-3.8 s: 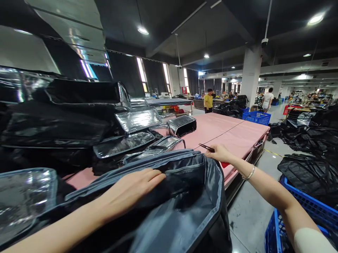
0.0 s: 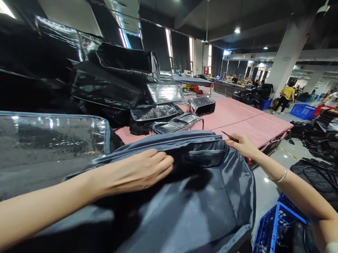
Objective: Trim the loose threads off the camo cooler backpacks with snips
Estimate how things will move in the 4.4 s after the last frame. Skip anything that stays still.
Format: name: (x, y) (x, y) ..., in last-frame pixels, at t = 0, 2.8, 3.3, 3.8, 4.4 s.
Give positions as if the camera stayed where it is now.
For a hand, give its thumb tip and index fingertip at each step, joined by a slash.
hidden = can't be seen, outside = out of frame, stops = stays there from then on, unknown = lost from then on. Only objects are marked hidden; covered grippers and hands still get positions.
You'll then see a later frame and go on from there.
camo backpack with grey lining: (158, 197) (142, 239) (146, 235) outside outside
black and red thread snips: (231, 138) (241, 142) (232, 150) outside outside
right hand: (227, 141)/(231, 146) (234, 147)/(239, 149) (226, 157)/(225, 152) outside outside

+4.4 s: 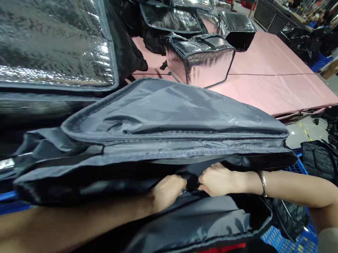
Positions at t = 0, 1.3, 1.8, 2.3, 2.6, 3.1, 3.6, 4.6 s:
camo backpack with grey lining: (158, 165) (158, 166) (157, 167) (161, 168) (161, 164) (205, 155) (209, 150) (207, 146)
black and red thread snips: (196, 183) (194, 180) (194, 179) (196, 178) (207, 165) (275, 158) (252, 141) (263, 136)
right hand: (200, 190)/(206, 185) (195, 186)/(199, 186) (194, 186)/(199, 185) (198, 184)/(203, 181) (207, 175)/(211, 169) (274, 170)/(263, 160) (246, 149)/(246, 138) (261, 142)/(256, 135)

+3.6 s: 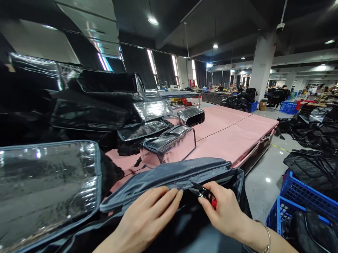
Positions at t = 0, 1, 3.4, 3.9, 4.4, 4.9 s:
camo backpack with grey lining: (177, 214) (178, 213) (182, 200) (168, 168) (174, 188) (178, 188)
black and red thread snips: (205, 193) (210, 186) (248, 160) (265, 142) (237, 184) (225, 201)
left hand: (167, 208)/(185, 196) (184, 183)/(184, 186) unknown
right hand: (203, 200)/(202, 192) (209, 190)/(207, 187) (242, 165)/(240, 165) (257, 141)/(254, 139) (237, 186)/(233, 182) (221, 197)/(219, 200)

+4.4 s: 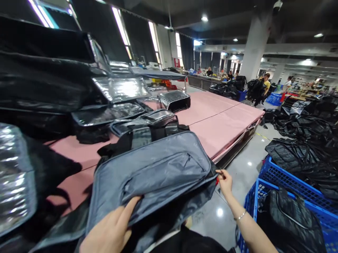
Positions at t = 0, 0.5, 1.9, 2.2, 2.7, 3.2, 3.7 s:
camo backpack with grey lining: (148, 183) (152, 183) (148, 185) (149, 186) (144, 185) (138, 188) (141, 181)
black and red thread snips: (220, 174) (207, 193) (184, 212) (183, 212) (196, 204) (211, 185) (210, 189)
right hand: (220, 176)/(216, 172) (202, 190)/(201, 193) (183, 218)/(184, 214) (182, 218)/(182, 212) (193, 206)/(194, 204) (208, 182)/(206, 180) (207, 189)/(206, 185)

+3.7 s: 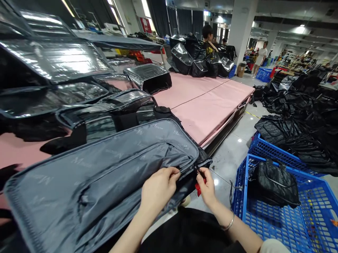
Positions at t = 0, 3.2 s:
camo backpack with grey lining: (111, 183) (144, 214)
black and red thread snips: (202, 175) (213, 164)
left hand: (176, 174)/(178, 175) outside
right hand: (199, 176)/(197, 172) (210, 168)/(209, 168)

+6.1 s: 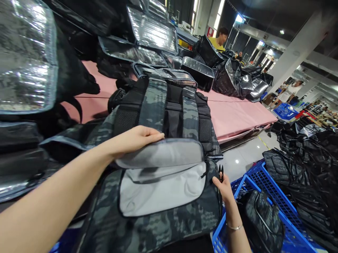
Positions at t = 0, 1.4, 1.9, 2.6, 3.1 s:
camo backpack with grey lining: (161, 162) (150, 155) (145, 162) (155, 147) (164, 143)
black and red thread snips: (221, 174) (138, 169) (190, 165) (216, 158) (233, 148)
right hand: (213, 178)/(213, 176) (151, 163)/(128, 161) (181, 161)/(176, 163) (211, 156)/(211, 156) (232, 147)/(231, 149)

